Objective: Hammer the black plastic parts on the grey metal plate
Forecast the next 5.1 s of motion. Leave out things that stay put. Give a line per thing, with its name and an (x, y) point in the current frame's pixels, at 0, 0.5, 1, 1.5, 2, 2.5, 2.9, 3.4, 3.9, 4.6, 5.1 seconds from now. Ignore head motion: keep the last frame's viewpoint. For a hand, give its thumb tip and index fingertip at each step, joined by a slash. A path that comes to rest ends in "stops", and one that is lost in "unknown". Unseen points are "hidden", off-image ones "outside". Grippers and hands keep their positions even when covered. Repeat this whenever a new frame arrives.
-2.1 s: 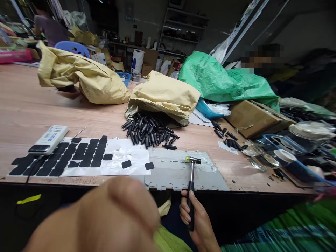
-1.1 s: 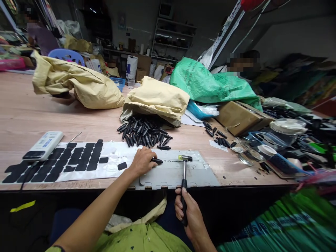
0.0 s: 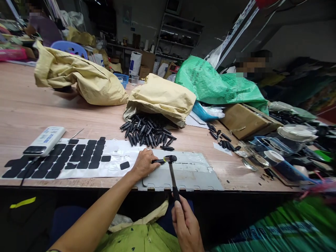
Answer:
small mallet with black handle: (175, 186) (184, 185) (187, 189) (187, 189) (187, 188) (186, 188) (187, 188) (186, 187) (179, 187) (172, 185) (188, 186)
black plastic part: (158, 162) (158, 162) (169, 189) hidden hidden hidden hidden hidden hidden hidden hidden
black plastic part: hidden hidden hidden hidden hidden (128, 137) (140, 145) (159, 162) stops
left hand: (160, 163)/(160, 162) (158, 164)/(159, 161) (166, 190)/(168, 187) (136, 216)/(140, 211) (135, 137)/(128, 140) (130, 142)/(128, 143) (140, 148)/(140, 145) (158, 165)/(157, 161) stops
right hand: (174, 201)/(171, 194) (183, 194)/(178, 192) (187, 192)/(179, 196) (186, 192)/(178, 197) (186, 192)/(178, 196) (185, 192)/(178, 196) (186, 192)/(178, 197) (185, 193)/(178, 198) (178, 200)/(173, 199) (173, 199)/(167, 202) (188, 189)/(178, 193)

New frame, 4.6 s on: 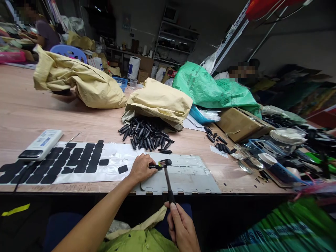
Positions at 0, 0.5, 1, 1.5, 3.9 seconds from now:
small mallet with black handle: (170, 189) (185, 190) (185, 190) (185, 190) (171, 191)
black plastic part: (155, 167) (155, 167) (152, 214) hidden hidden
left hand: (155, 170)/(155, 167) (155, 168)/(154, 167) (152, 217)/(152, 216) (144, 209)/(146, 205) (157, 167)/(159, 167)
right hand: (170, 203)/(165, 207) (185, 192)/(175, 196) (184, 193)/(175, 198) (184, 192)/(175, 198) (172, 202)/(166, 202)

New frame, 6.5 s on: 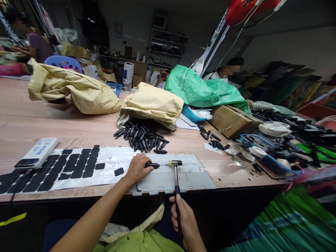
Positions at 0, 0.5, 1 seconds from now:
small mallet with black handle: (177, 190) (168, 187) (168, 186)
right hand: (177, 194)/(170, 199) (169, 198)/(167, 200) (169, 195)/(164, 198)

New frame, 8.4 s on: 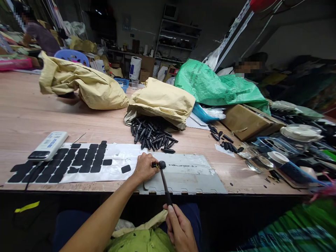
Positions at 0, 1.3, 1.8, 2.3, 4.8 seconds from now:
small mallet with black handle: (167, 194) hidden (184, 192) (184, 191) (176, 190)
left hand: (159, 168)/(160, 166) (122, 129)/(124, 126) (130, 135)/(133, 130) (155, 129)/(154, 113) (158, 168)/(157, 165)

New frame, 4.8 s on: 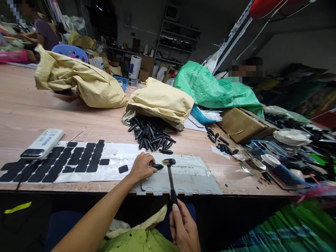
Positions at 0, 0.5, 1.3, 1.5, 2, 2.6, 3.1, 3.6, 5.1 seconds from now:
small mallet with black handle: (173, 190) (184, 193) (184, 191) (183, 191) (184, 191) (184, 191) (175, 192) hidden (187, 191)
black plastic part: hidden hidden hidden hidden hidden (158, 167) (157, 167) (158, 167) (149, 216)
left hand: (155, 169)/(154, 166) (159, 166)/(156, 166) (141, 219)/(144, 212) (159, 200)/(160, 198) (156, 142)/(154, 140) (157, 169)/(157, 166) (158, 170)/(157, 167) (158, 170)/(157, 167) (146, 218)/(149, 215)
right hand: (172, 205)/(170, 198) (185, 197)/(177, 197) (185, 196)/(175, 199) (185, 197)/(175, 199) (186, 197)/(175, 199) (184, 200)/(177, 199) (176, 208)/(175, 203) unknown

